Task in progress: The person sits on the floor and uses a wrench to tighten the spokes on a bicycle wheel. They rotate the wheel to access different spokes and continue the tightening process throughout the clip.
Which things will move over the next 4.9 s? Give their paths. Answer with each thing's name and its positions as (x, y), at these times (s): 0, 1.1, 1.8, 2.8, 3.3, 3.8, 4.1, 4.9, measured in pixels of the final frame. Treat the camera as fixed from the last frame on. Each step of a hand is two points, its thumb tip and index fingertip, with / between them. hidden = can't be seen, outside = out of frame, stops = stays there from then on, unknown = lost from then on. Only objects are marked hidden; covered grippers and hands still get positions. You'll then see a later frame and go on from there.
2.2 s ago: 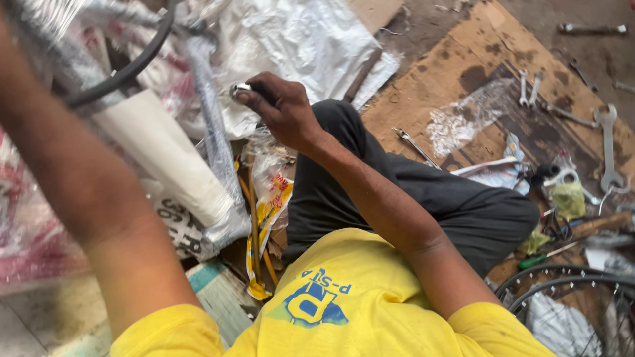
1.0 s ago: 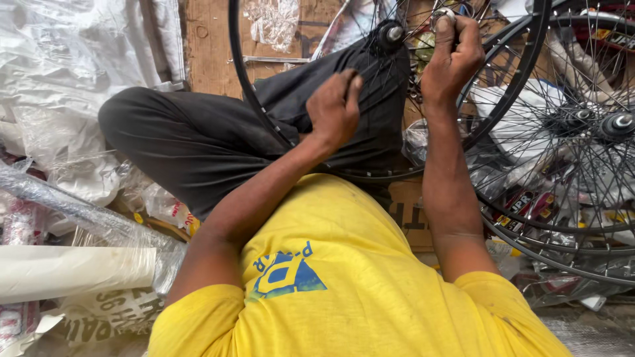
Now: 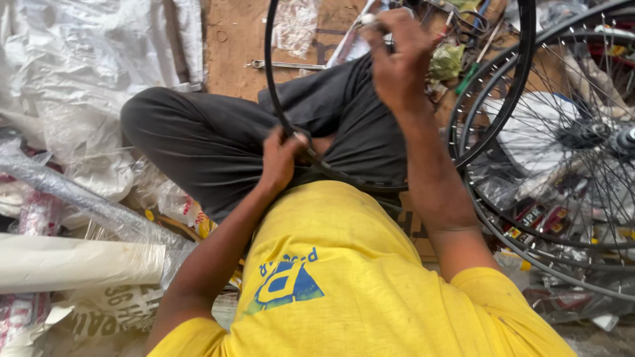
black spoked bicycle wheel: (399, 40) (404, 42) (402, 55) (404, 61) (400, 68) (404, 69) (403, 69) (386, 19)
small ring-shaped metal spoke wrench: (369, 21) (297, 77) (307, 87) (298, 116) (296, 121) (326, 104) (360, 101) (410, 40)
left hand: (296, 124)/(295, 124) (261, 64)/(281, 67) (275, 75)/(285, 80) (284, 82)/(288, 89) (284, 91)/(287, 94) (262, 100)/(254, 87) (219, 116)/(206, 103) (320, 54)/(312, 62)
right hand: (368, 31)/(375, 28) (299, 82)/(299, 73) (307, 93)/(304, 84) (303, 119)/(299, 108) (306, 128)/(300, 115) (326, 113)/(328, 105) (360, 105)/(371, 98) (406, 46)/(414, 47)

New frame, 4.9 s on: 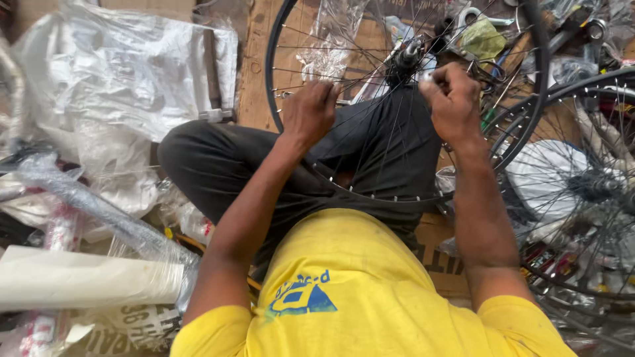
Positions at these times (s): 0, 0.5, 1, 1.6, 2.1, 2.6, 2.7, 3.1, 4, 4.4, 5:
black spoked bicycle wheel: (405, 60) (412, 25) outside outside outside outside outside outside outside outside outside
small ring-shaped metal spoke wrench: (428, 80) (455, 50) outside outside (395, 20) (387, 7) (389, 2) outside outside outside hidden
left hand: (338, 89)/(330, 95) (349, 76)/(336, 56) outside outside outside outside outside outside outside outside outside
right hand: (424, 86)/(432, 87) (452, 63)/(456, 58) outside outside (387, 25)/(404, 12) (381, 12)/(394, 4) (382, 5)/(394, 1) outside outside outside outside

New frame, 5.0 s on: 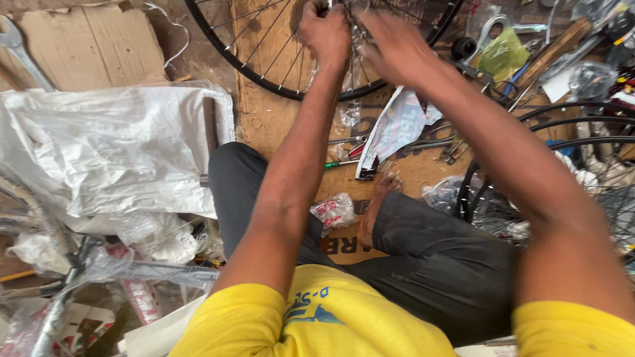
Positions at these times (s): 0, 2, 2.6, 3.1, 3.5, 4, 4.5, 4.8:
black spoked bicycle wheel: (325, 5) hidden outside (387, 12) (495, 159) (505, 243) (460, 208) (449, 202)
small ring-shaped metal spoke wrench: hidden hidden outside (337, 96) (398, 223) (456, 251) (419, 235) (410, 234)
right hand: (372, 55)/(372, 32) (381, 227)/(380, 224) (507, 248)/(509, 244) (564, 303)/(573, 305) outside (446, 270)/(467, 272) (420, 242)/(432, 240) (406, 236)/(413, 230)

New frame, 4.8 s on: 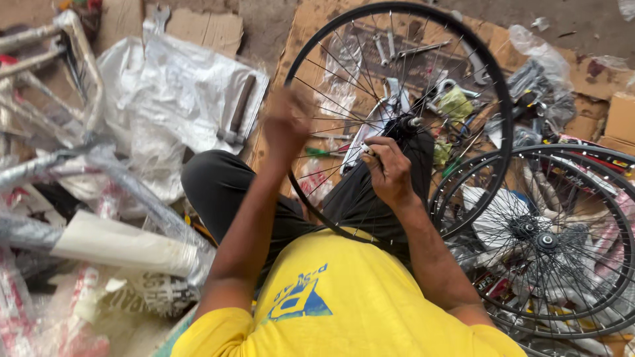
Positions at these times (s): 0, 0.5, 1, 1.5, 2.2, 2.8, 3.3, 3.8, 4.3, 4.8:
black spoked bicycle wheel: (401, 125) (402, 110) (407, 111) (405, 116) (406, 122) (414, 132) (404, 137) (413, 130) (418, 136) (424, 139)
small ring-shaped metal spoke wrench: (367, 152) (375, 141) (352, 121) (336, 129) (337, 142) (329, 151) (329, 159) (327, 171) (328, 178) (329, 180)
left hand: (311, 102)/(305, 100) (266, 86)/(287, 86) (294, 97)/(295, 93) (273, 96)/(286, 104) (270, 114)/(279, 122) (298, 112)/(304, 123) unknown
right hand: (364, 153)/(370, 147) (380, 135)/(381, 128) (358, 123)/(357, 109) (334, 134)/(339, 131) (353, 146)/(348, 141) (333, 157)/(333, 152) (328, 166)/(333, 159) (320, 172)/(328, 166) (321, 176)/(329, 170) (324, 177)/(330, 170)

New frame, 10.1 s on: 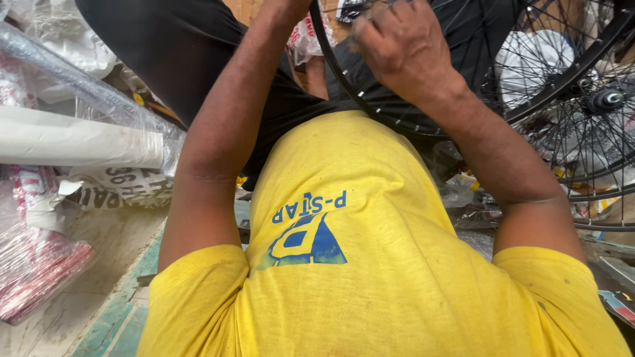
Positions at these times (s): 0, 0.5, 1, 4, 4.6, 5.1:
black spoked bicycle wheel: (481, 10) outside outside outside outside outside
small ring-shaped metal spoke wrench: (357, 35) (343, 45) (343, 59) (374, 21) (369, 43) hidden
right hand: (356, 42)/(364, 28) (351, 55)/(341, 41) (354, 74)/(346, 65) (372, 41)/(375, 28) (367, 47)/(369, 35) (365, 61)/(359, 49)

